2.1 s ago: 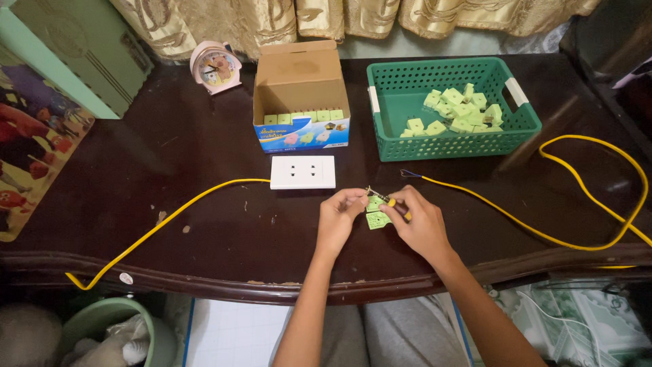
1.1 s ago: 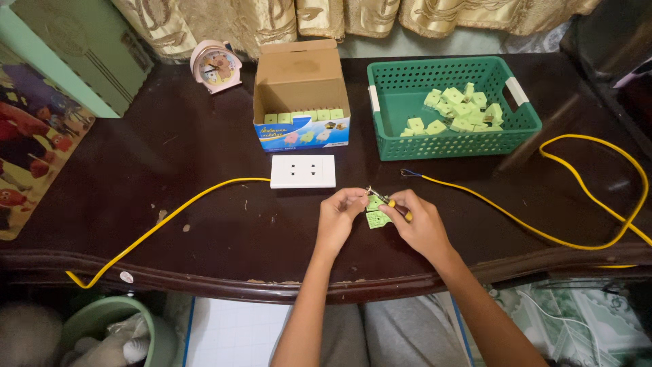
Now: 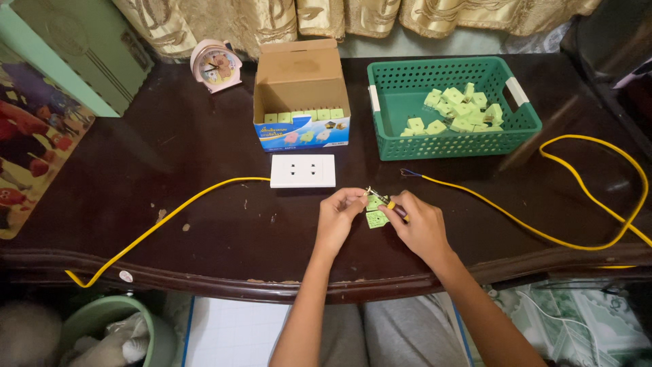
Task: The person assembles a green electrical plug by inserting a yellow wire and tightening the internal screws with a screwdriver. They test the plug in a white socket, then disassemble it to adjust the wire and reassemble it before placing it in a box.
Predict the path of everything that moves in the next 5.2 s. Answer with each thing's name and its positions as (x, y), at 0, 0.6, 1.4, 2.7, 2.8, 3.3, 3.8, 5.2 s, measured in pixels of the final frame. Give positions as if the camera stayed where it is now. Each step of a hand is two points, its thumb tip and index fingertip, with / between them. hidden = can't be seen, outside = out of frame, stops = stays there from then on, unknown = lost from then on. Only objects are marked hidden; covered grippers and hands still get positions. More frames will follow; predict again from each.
small brass plug prong: (368, 190) (367, 190) (367, 188) (364, 183) (364, 183) (364, 183) (368, 193) (369, 218)
left hand: (366, 201)/(367, 194) (366, 201)/(366, 194) (366, 199)/(367, 192) (362, 195)/(360, 186) (362, 195)/(360, 186) (366, 195)/(361, 185) (369, 201)/(364, 193) (362, 222)/(367, 223)

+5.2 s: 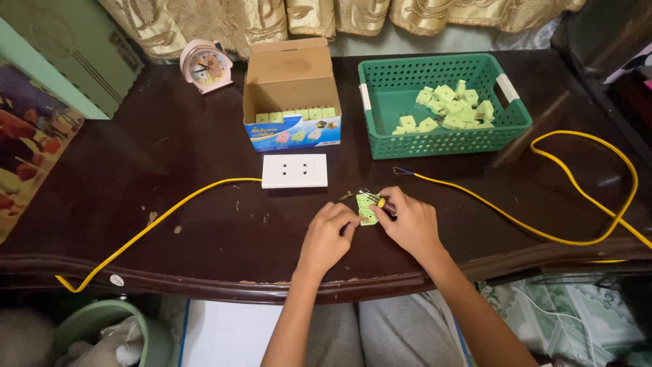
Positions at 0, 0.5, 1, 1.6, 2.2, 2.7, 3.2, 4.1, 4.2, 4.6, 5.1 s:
small brass plug prong: (346, 196) (346, 196) (346, 196) (348, 197) (350, 182) (356, 184) stops
left hand: (354, 222)/(360, 223) (363, 225)/(365, 226) (348, 203)/(347, 196) (347, 199)/(342, 199) (341, 190)/(343, 186) (351, 195)/(353, 186) (352, 196)/(354, 188) stops
right hand: (375, 208)/(384, 196) (377, 206)/(385, 193) (377, 205)/(386, 191) (378, 205)/(384, 196) (374, 203)/(375, 192) (374, 201)/(376, 192) (377, 198)/(377, 189) (375, 207)/(385, 192) (375, 206)/(384, 196) (379, 196)/(377, 188) (375, 206)/(383, 194)

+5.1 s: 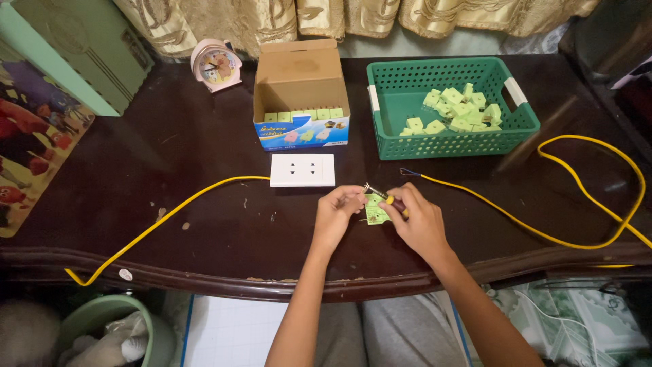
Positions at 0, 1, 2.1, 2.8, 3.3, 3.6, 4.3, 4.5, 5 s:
yellow and maroon screwdriver: (396, 204) (397, 201) (396, 207) (396, 207) (396, 204) (397, 207) (397, 207) (396, 209) (412, 197)
right hand: (382, 206)/(390, 194) (384, 200)/(384, 194) (382, 208)/(390, 195) (381, 208)/(391, 198) (385, 202)/(384, 194) (381, 207)/(387, 200) (381, 208)/(385, 201) (381, 208)/(386, 201) (398, 193)/(413, 191)

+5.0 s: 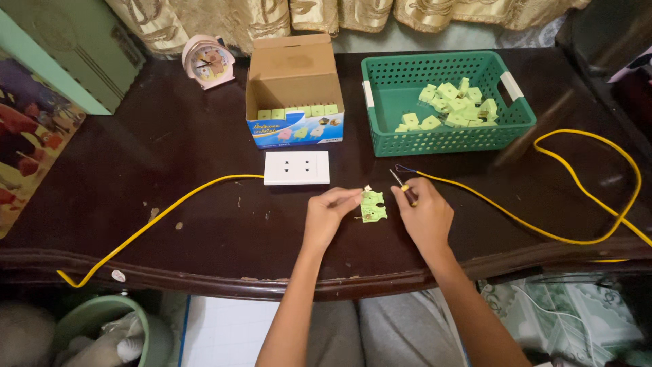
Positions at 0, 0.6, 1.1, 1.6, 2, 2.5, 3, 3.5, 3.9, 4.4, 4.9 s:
green plug base half: (373, 213) (373, 213) (374, 214) (371, 213) (371, 214) (380, 216) (389, 218) (379, 194) (363, 194) (360, 195) (366, 189)
green plug cover half: (373, 199) (373, 199) (374, 198) (384, 207) (372, 209) (381, 213) (390, 214) (380, 192) (365, 194) (363, 195) (367, 190)
small brass plug prong: (366, 189) (366, 208) hidden hidden hidden hidden hidden hidden hidden hidden hidden
left hand: (362, 199)/(362, 190) (355, 212)/(364, 209) (370, 225)/(366, 216) (368, 220)/(364, 202) (345, 208)/(351, 190) (371, 201)/(371, 190) (369, 203)/(364, 203) (367, 199)/(361, 200) (362, 194)/(356, 191) (356, 191)/(352, 182) (370, 199)/(366, 192)
right hand: (395, 190)/(410, 187) (395, 190)/(412, 186) (371, 204)/(373, 196) (380, 216)/(377, 209) (368, 220)/(364, 214) (377, 225)/(378, 218) (381, 220)/(384, 211) (382, 189)/(381, 183) (373, 189)/(366, 185) (370, 190)/(363, 188) (375, 183)/(372, 186)

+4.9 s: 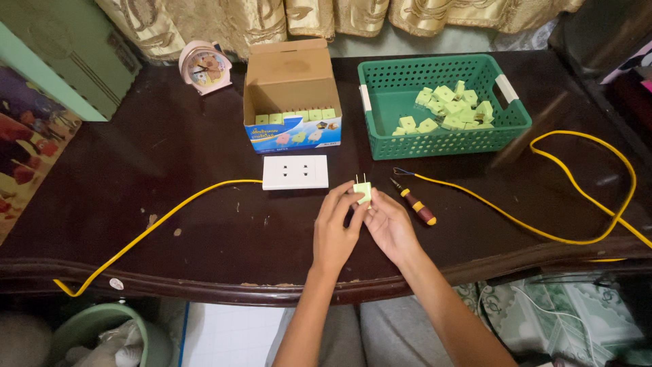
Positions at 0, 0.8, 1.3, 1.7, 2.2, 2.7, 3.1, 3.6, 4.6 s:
yellow and maroon screwdriver: (414, 202) (414, 202) (414, 202) (414, 202) (395, 204) (376, 211) (376, 210) (380, 210) (386, 207)
green plug base half: (363, 194) (364, 193) (365, 193) (356, 198) (341, 194) (342, 193) (343, 193) (345, 195) (353, 198)
green plug cover half: (364, 195) (365, 194) (366, 194) (357, 199) (343, 194) (344, 193) (345, 194) (347, 195) (355, 198)
left hand: (367, 204)/(363, 197) (369, 203)/(364, 196) (370, 207)/(367, 194) (357, 200)/(354, 191) (339, 194)/(341, 190) (339, 195)/(341, 189) (341, 196)/(341, 189) (341, 199)/(342, 191) (350, 198)/(351, 191)
right hand: (372, 187)/(369, 191) (373, 190)/(368, 192) (374, 187)/(368, 190) (367, 195)/(361, 189) (395, 208)/(395, 200) (370, 215)/(374, 209) (371, 213)/(373, 209) (379, 203)/(373, 206) (385, 201)/(379, 203)

